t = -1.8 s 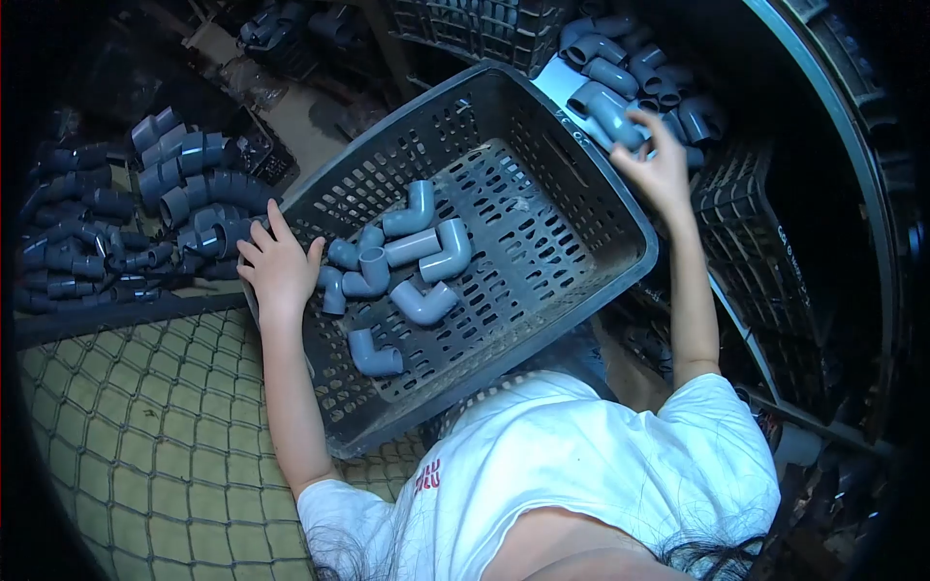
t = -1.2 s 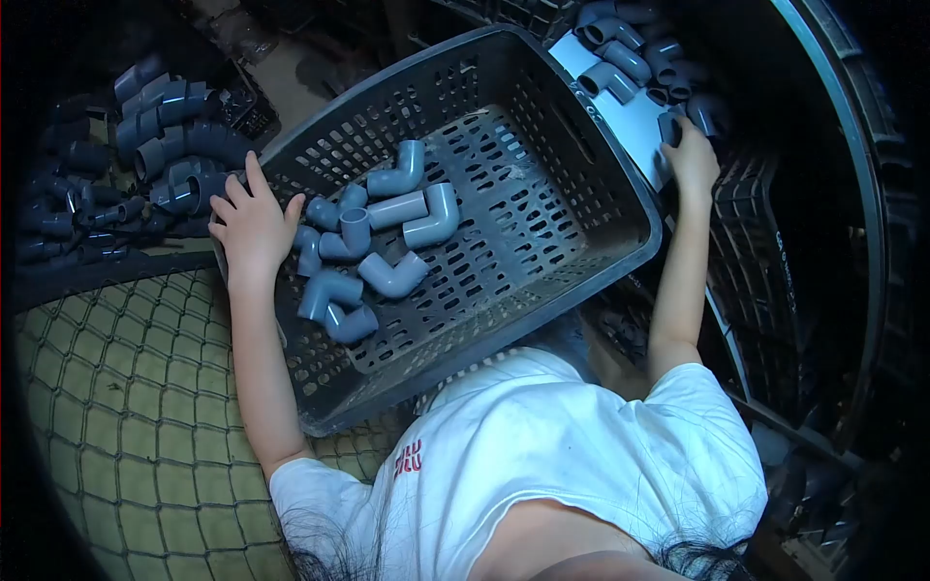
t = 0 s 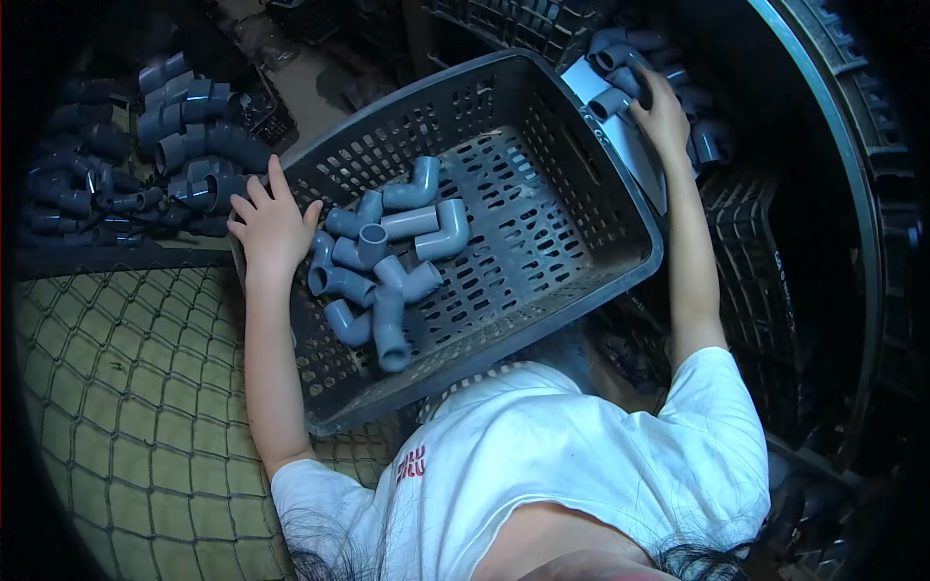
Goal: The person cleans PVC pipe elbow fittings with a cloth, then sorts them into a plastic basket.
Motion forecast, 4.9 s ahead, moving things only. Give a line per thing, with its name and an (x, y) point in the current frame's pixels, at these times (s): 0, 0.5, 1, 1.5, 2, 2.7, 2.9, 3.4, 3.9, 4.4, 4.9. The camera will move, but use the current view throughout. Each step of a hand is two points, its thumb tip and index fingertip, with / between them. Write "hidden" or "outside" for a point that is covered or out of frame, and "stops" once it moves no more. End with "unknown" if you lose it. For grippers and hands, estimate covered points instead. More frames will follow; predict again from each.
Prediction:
gray PVC elbow: (389, 328) (372, 345) stops
gray PVC elbow: hidden (601, 62) (601, 62) (587, 64) (577, 64) (418, 236) (415, 222) stops
gray PVC elbow: hidden hidden hidden hidden hidden (603, 105) (599, 108) (599, 116) (598, 121) (579, 144) (431, 276)
gray PVC elbow: hidden hidden hidden hidden hidden hidden (671, 90) (671, 90) (671, 90) (655, 105) (649, 110)
right hand: (634, 96)/(639, 69) (632, 108)/(640, 78) (611, 105)/(622, 70) (587, 94)/(598, 76) (592, 86)/(590, 69) (626, 95)/(630, 71) (621, 128)/(611, 90) (606, 134)/(606, 100) (602, 140)/(605, 107) (677, 168)/(628, 81) (640, 136)/(665, 136)

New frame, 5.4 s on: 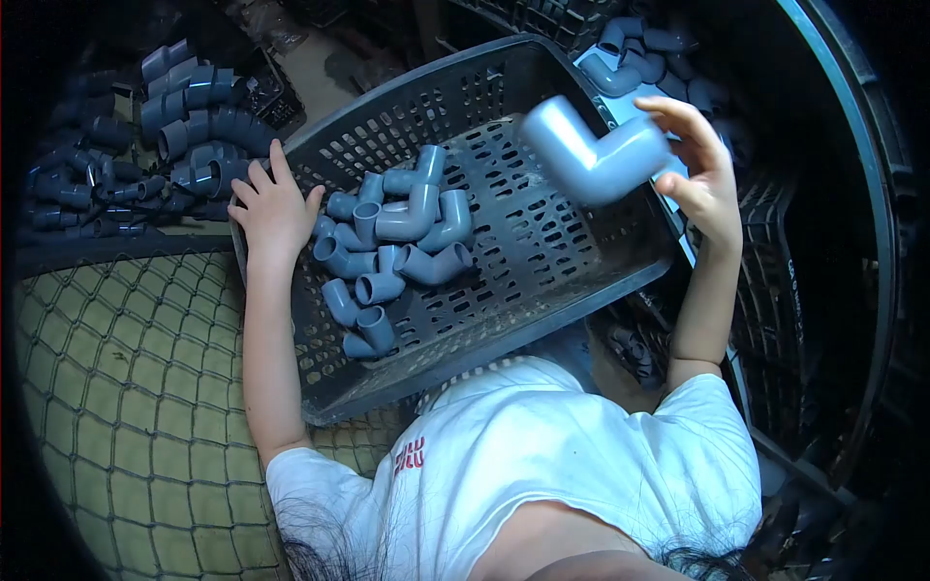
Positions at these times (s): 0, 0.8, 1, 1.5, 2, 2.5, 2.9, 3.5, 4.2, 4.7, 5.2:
gray PVC elbow: (596, 160) (498, 202) stops
gray PVC elbow: (610, 78) (599, 70) (426, 295) (427, 311) stops
gray PVC elbow: hidden hidden hidden (709, 121) (612, 75) (338, 205) stops
gray PVC elbow: hidden hidden hidden hidden hidden (690, 93) (432, 226) (358, 253) stops
gray PVC elbow: hidden hidden hidden hidden hidden hidden hidden (641, 124) (666, 94) (440, 289) (440, 289)
right hand: (645, 181)/(639, 106) (619, 122)/(626, 39) (616, 120)/(615, 93) (700, 140)/(718, 117) (647, 137)/(663, 81) (680, 98)/(703, 83) (664, 138)/(667, 61) (673, 128)/(705, 118) (782, 117)/(686, 43) (664, 107)/(691, 90) (661, 107)/(682, 98)

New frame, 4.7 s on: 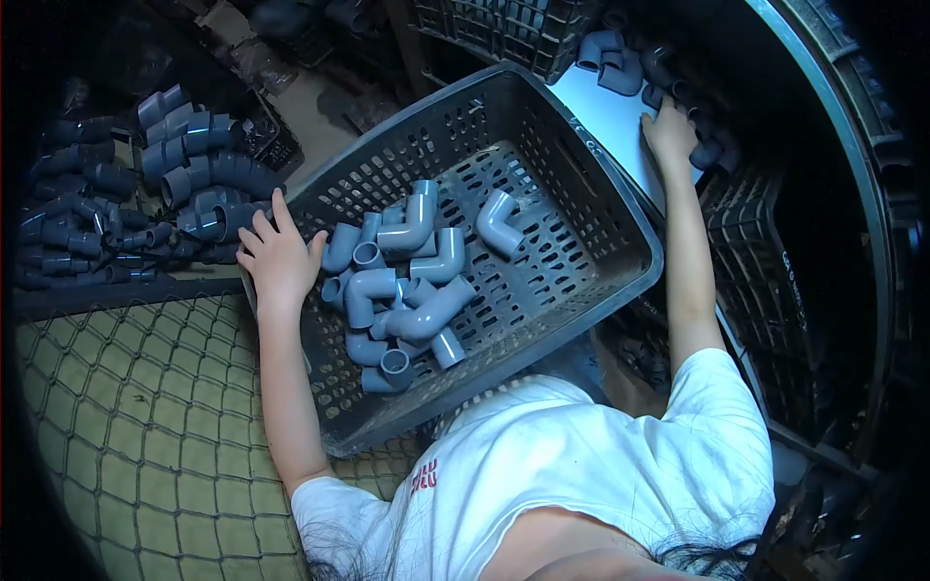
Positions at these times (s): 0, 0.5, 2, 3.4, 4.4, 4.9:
dark perforated plastic basket: (456, 254) (455, 255) (452, 251) (512, 213) (532, 214) (470, 223)
gray PVC elbow: (655, 96) (652, 101) (538, 168) (479, 218) hidden hidden
gray PVC elbow: hidden hidden hidden hidden (620, 53) (535, 157)
left hand: (318, 237)/(275, 190) (319, 235)/(275, 189) (324, 231)/(275, 189) (611, 58)/(622, 52) (622, 58)/(624, 59) (554, 74)/(541, 59)
right hand: (646, 116)/(670, 95) (642, 116)/(663, 104) (623, 183)/(615, 102) (601, 207)/(602, 169) (636, 192)/(643, 153) (640, 183)/(642, 157)

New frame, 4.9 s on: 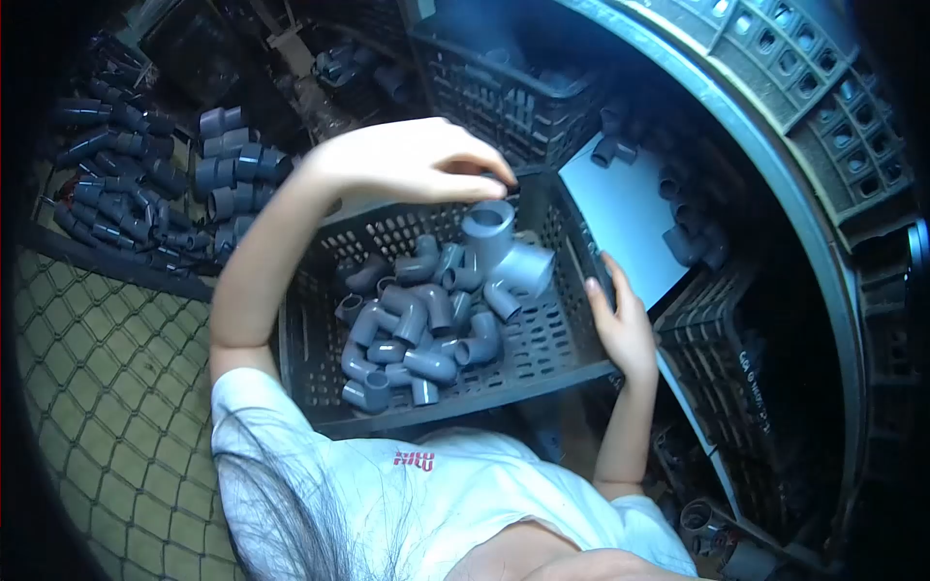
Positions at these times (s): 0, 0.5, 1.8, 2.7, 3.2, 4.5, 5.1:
dark perforated plastic basket: (443, 302) (433, 319) (439, 311) (443, 313) (442, 314) (435, 318) (436, 320)
gray PVC elbow: (504, 253) (458, 351) (458, 351) hidden hidden hidden hidden
gray PVC elbow: (613, 148) (591, 158) (410, 308) (410, 308) (410, 308) hidden hidden
gray PVC elbow: hidden hidden (582, 116) (455, 345) (497, 352) stops
gray PVC elbow: hidden hidden hidden (605, 161) (603, 175) (430, 330) (430, 330)
gray PVC elbow: hidden hidden hidden hidden hidden (566, 161) (430, 264)
left hand: (495, 194)/(499, 175) (332, 252)/(322, 221) (349, 203)/(346, 220) (350, 204)/(350, 217) (352, 203)/(352, 215) (349, 204)/(345, 220) (344, 208)/(343, 221)
right hand: (595, 282)/(607, 257) (582, 166)/(597, 138) (615, 118)/(629, 103) (585, 164)/(607, 135) (589, 189)/(610, 163) (616, 170)/(636, 158) (641, 191)/(674, 179)

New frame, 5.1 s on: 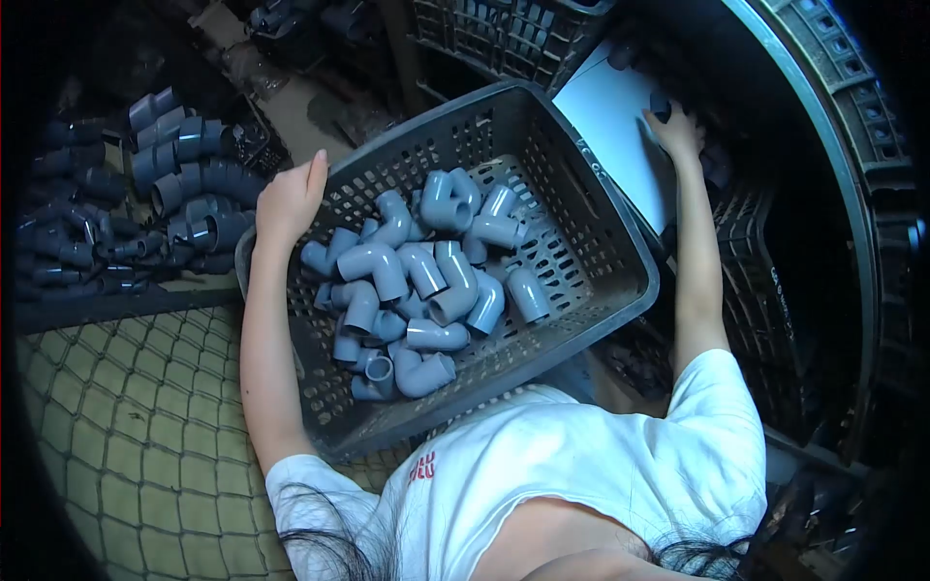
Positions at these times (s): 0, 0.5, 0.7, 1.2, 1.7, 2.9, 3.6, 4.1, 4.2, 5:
gray PVC elbow: (660, 106) (644, 93) (631, 92) (636, 92) (503, 274) stops
gray PVC elbow: hidden hidden hidden hidden hidden (688, 137) (686, 120) (686, 121) (683, 120) (543, 174)
right hand: (644, 112)/(674, 101) (631, 111)/(650, 99) (618, 108)/(636, 93) (640, 100)/(642, 89) (534, 283)/(508, 257) (670, 133)/(702, 137) (672, 118)/(701, 133) (677, 125)/(695, 134) (677, 127)/(691, 134) (576, 187)/(580, 188)

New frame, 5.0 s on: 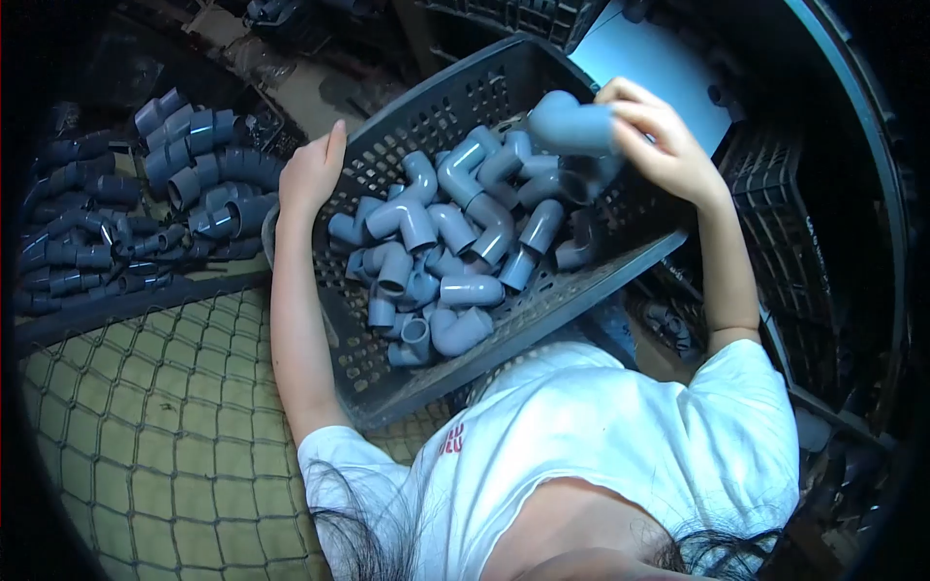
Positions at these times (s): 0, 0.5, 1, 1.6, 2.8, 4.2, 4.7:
dark perforated plastic basket: (472, 235) (479, 227) (482, 224) (482, 225) (485, 215) (458, 241) (464, 238)
gray PVC elbow: (570, 125) (495, 187) (495, 187) (495, 187) (495, 187) hidden hidden
gray PVC elbow: (722, 96) (711, 98) (707, 100) (523, 240) (527, 258) hidden hidden
handful of gray PVC elbows: hidden hidden hidden hidden (723, 70) (462, 212) (463, 238)
right hand: (607, 128)/(611, 131) (704, 86)/(717, 63) (704, 113)/(725, 95) (614, 97)/(602, 75) (716, 59)/(734, 60) (479, 220)/(477, 213) (502, 113)/(506, 138)

